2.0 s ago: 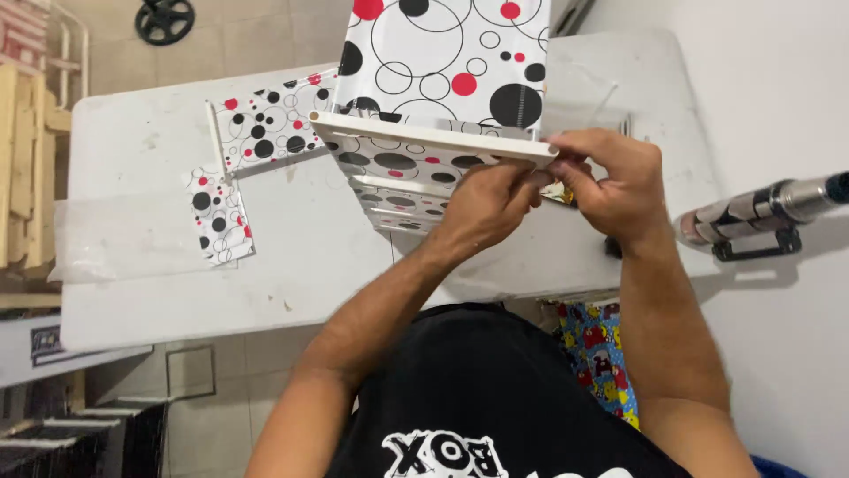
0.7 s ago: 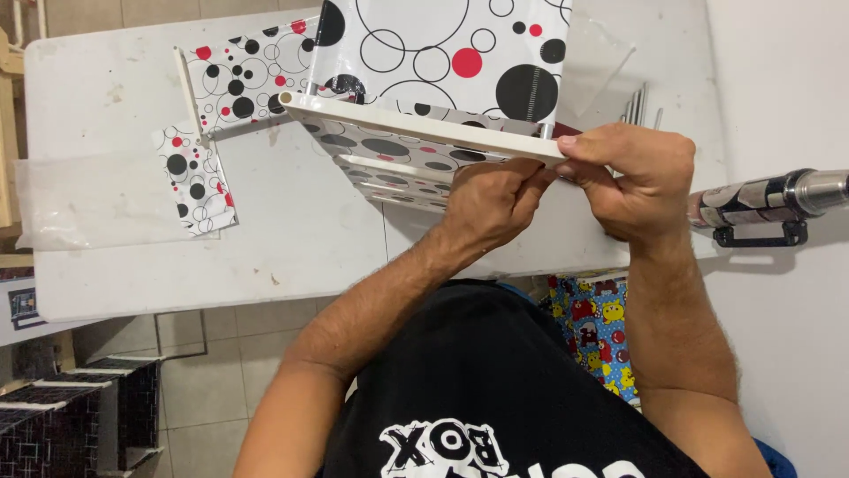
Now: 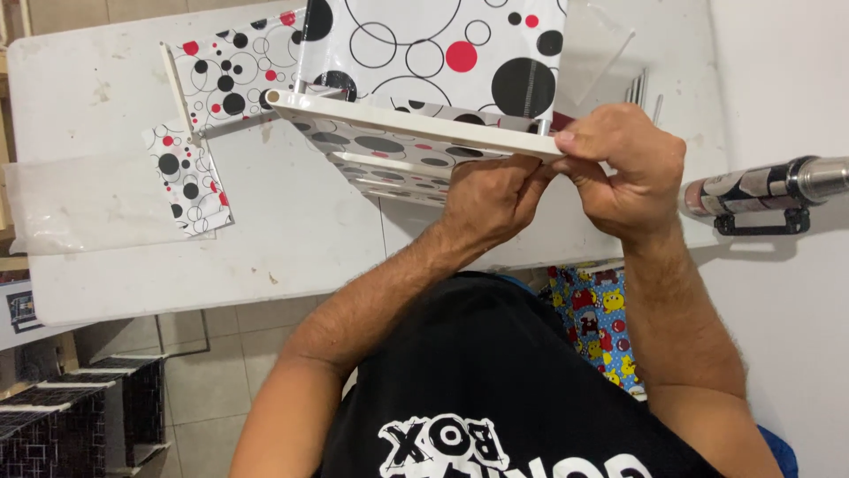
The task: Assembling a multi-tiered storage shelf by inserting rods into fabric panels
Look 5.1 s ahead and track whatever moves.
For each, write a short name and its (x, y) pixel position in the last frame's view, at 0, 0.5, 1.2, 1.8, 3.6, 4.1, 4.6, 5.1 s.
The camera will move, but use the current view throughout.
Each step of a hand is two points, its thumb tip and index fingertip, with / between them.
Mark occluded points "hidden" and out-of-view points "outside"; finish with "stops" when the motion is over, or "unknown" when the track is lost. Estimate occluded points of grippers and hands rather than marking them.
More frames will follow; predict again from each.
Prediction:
dotted fabric shelf unit: (424, 93) (430, 95) (434, 69) (412, 83) hidden hidden (347, 90) (364, 110)
left hand: (557, 155)/(544, 159) (415, 179)/(426, 169) (288, 65)/outside (278, 70)/(289, 9) unknown
right hand: (546, 155)/(552, 143) (558, 157)/(560, 143) (557, 122)/(511, 118) (565, 145)/(502, 146) (546, 282)/(539, 267) (575, 265)/(570, 249) (467, 219)/(467, 198) (477, 204)/(458, 201)

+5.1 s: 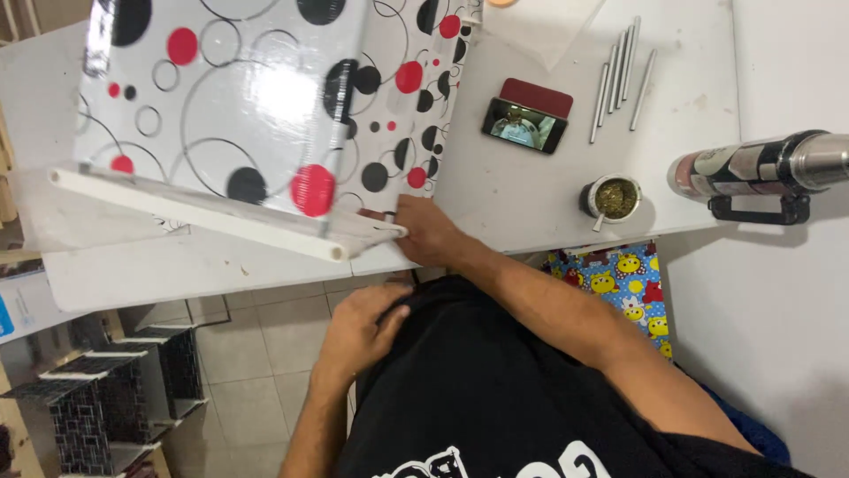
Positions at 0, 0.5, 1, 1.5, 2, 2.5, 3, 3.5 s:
dotted fabric shelf unit: (259, 126) (389, 127) (303, 99) stops
left hand: (408, 311)/(413, 292) (307, 281)/(314, 259) (203, 228)/(187, 213) (217, 222)/(203, 205) (286, 257)/(288, 244) (439, 278)/(435, 272) (459, 281)/(456, 290) (391, 340)/(383, 328)
right hand: (385, 220)/(365, 218) (407, 223)/(406, 190) (499, 280)/(511, 253) (519, 346)/(529, 348) (475, 318)/(482, 314) (558, 328)/(558, 331) (628, 96)/(633, 87) (627, 81)/(634, 76)

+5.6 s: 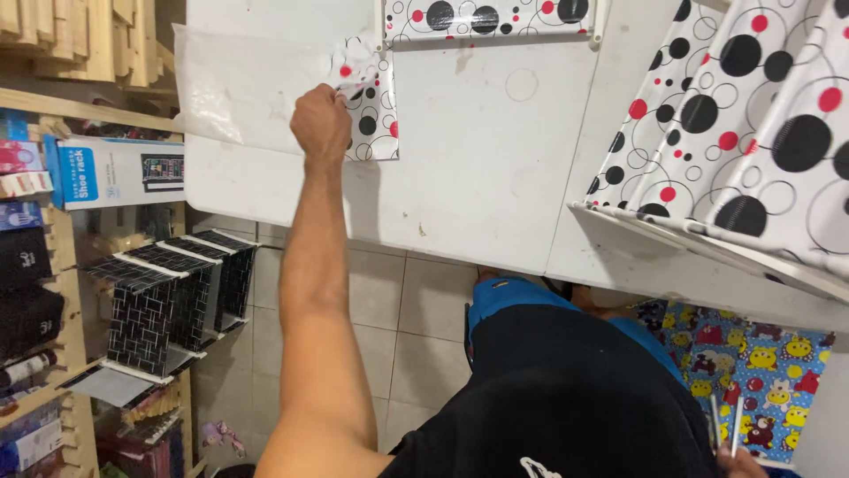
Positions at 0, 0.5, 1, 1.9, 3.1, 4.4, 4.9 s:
dotted fabric panel: (358, 82) (669, 326) outside outside outside outside outside
short metal rod: (716, 422) (760, 362) outside outside outside outside outside
short metal rod: (738, 425) (786, 360) outside outside outside outside outside
left hand: (341, 101)/(341, 107) (629, 325)/(641, 318) outside outside outside outside outside
right hand: (727, 435)/(721, 436) (809, 393)/(787, 384) outside outside outside outside outside

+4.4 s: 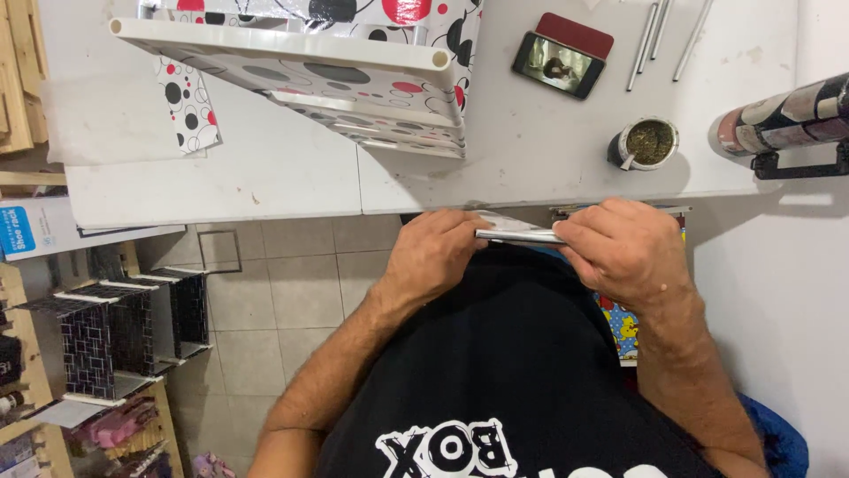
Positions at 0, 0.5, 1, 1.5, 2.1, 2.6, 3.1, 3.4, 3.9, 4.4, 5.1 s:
dotted fabric panel: (504, 224) (508, 223) (511, 221) (508, 231) (477, 218) (500, 192) (492, 183) (499, 185) (490, 180) (489, 179) (486, 193)
short metal rod: (520, 240) (508, 216) (497, 192) (513, 226) (396, 171) (468, 189) (448, 189) (461, 191) stops
short metal rod: (524, 235) (479, 225) (610, 177) (537, 218) (579, 218) (530, 206) (530, 213) (534, 225) (529, 213) stops
left hand: (487, 234)/(485, 227) (502, 245)/(498, 240) (476, 218)/(482, 194) (498, 237)/(506, 218) (400, 190)/(393, 160) (486, 237)/(486, 214) (467, 212)/(470, 206) (472, 212)/(476, 208) (468, 206)/(468, 200) (468, 205)/(468, 202) (464, 213)/(465, 212)
right hand: (557, 237)/(558, 233) (497, 233)/(502, 227) (595, 208)/(595, 191) (517, 224)/(519, 215) (558, 236)/(574, 247) (489, 231)/(489, 223) (541, 219)/(542, 215) (530, 234)/(526, 221) (538, 221)/(536, 216) (539, 222)/(541, 214) (539, 225)/(544, 212)

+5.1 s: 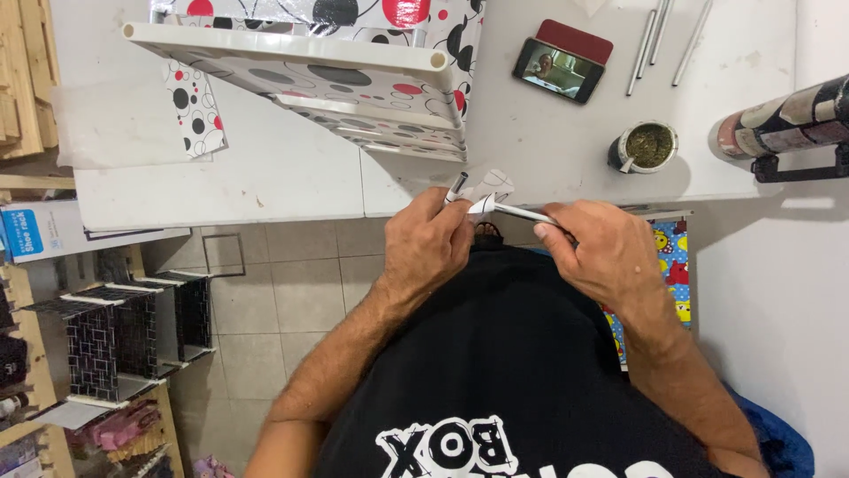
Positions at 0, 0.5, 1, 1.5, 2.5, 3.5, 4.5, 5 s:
dotted fabric panel: (486, 191) (500, 203) (498, 250) (511, 238) (500, 233) (451, 224) (480, 255) (432, 220)
short metal rod: (455, 189) (476, 198) (490, 215) (499, 208) (412, 216) (399, 238) (431, 222) (308, 196)
short metal rod: (528, 215) (521, 219) (518, 239) (526, 227) (597, 224) (505, 210) (501, 220) (577, 219)
left hand: (464, 212)/(465, 210) (471, 221)/(480, 215) (492, 249)/(480, 240) (505, 248)/(494, 235) (414, 206)/(406, 153) (401, 216)/(385, 171) (442, 243)/(447, 230) (328, 225)/(278, 156)
right hand: (538, 223)/(543, 210) (549, 221)/(550, 213) (539, 241)/(543, 236) (540, 221)/(540, 210) (605, 183)/(610, 158) (513, 210)/(543, 159) (507, 250)/(486, 222) (565, 218)/(633, 144)

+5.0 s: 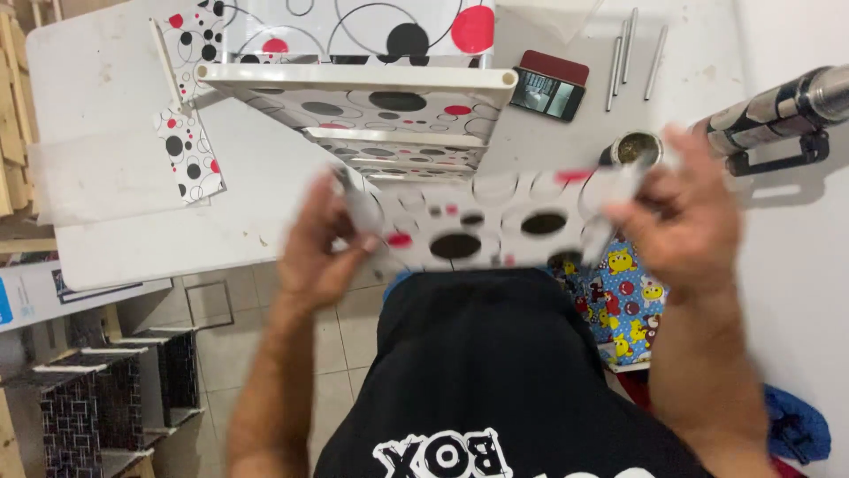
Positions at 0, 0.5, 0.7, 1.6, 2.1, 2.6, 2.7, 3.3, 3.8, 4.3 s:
dotted fabric panel: (484, 222) outside outside (274, 33) (301, 33) (382, 3) (384, 0) (388, 18) (332, 31) (326, 29)
short metal rod: (356, 212) (148, 31) (114, 30) (71, 28) (84, 41) (117, 31) (123, 30) (147, 31) (116, 32) (110, 38)
short metal rod: (621, 206) (570, 19) (534, 27) (511, 83) (547, 55) (614, 15) (611, 11) (604, 23) (550, 52) (544, 47)
left hand: (374, 240)/(327, 176) outside outside (114, 26)/outside (125, 27)/outside (154, 7)/outside (155, 10)/outside (165, 15)/outside (149, 10)/outside outside
right hand: (607, 207)/(668, 132) outside outside (497, 84)/(560, 54) (553, 31)/outside (627, 8)/outside (625, 6)/outside (619, 9)/(661, 2) (567, 26)/outside (558, 7)/outside

